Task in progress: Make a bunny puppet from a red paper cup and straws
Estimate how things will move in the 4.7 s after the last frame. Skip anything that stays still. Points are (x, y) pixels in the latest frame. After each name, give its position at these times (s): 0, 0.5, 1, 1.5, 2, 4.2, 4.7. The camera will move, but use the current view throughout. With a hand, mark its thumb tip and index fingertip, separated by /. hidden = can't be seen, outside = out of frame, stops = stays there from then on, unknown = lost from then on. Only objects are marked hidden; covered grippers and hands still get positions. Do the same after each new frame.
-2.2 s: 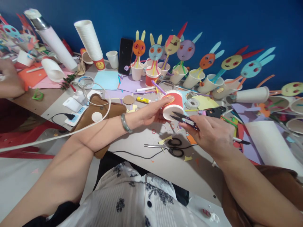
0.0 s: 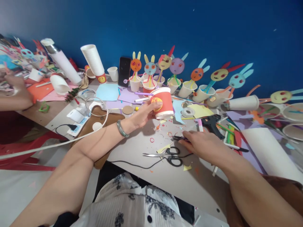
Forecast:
red paper cup with purple and yellow straws: (162, 103) (169, 116) (175, 128) (170, 121) (189, 124) (158, 95) (158, 96)
small dark thread snips: (180, 139) (180, 145) stops
left hand: (165, 101)/(162, 105) (168, 125)/(169, 111) (168, 143)/(179, 123) (167, 124)/(172, 118) (168, 123)/(168, 122) (163, 106)/(162, 103) (163, 107)/(160, 100)
right hand: (181, 138)/(185, 140) (173, 135)/(175, 131) (167, 139)/(168, 123) (169, 132)/(173, 123) (170, 132)/(175, 121) (157, 127)/(158, 130) (168, 132)/(171, 135)

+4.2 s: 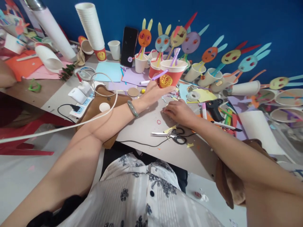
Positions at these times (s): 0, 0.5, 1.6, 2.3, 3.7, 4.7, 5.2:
right hand: (164, 110)/(164, 113) (174, 115)/(177, 118) (175, 109)/(174, 111) (177, 105)/(175, 108) (165, 122)/(165, 126) (166, 121)/(165, 126) (165, 119)/(164, 123)

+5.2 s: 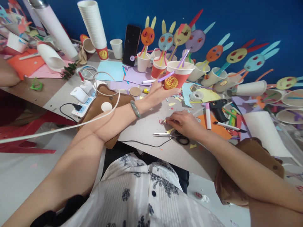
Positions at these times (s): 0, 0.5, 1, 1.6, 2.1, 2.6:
red rubber band with small scraps: (161, 122) (159, 119) (153, 124) (165, 125) (182, 117) (169, 118)
right hand: (167, 119)/(166, 123) (162, 117)/(161, 120) (155, 121)/(154, 123) (168, 122)/(168, 126) (183, 115)/(184, 119) (171, 117)/(172, 120)

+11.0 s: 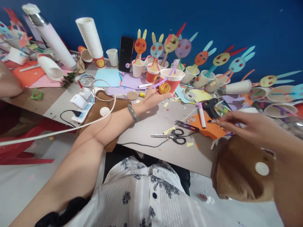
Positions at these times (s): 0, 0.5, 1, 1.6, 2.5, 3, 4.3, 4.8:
red paper cup with purple and yellow straws: (170, 81) (171, 85) (179, 90) (183, 97) (176, 105) (174, 107) (171, 110) (169, 112)
left hand: (175, 93)/(172, 87) (175, 96)/(173, 86) (180, 104)/(179, 99) unknown

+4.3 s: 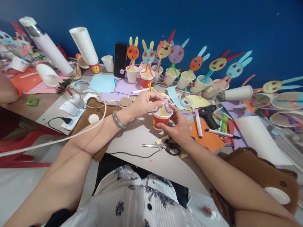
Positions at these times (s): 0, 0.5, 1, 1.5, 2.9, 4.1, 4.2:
left hand: (168, 103)/(163, 105) (170, 106)/(164, 109) (170, 106)/(162, 107) (168, 104)/(163, 106) (169, 107)/(162, 106) (173, 109)/(166, 111) (174, 110)/(167, 113)

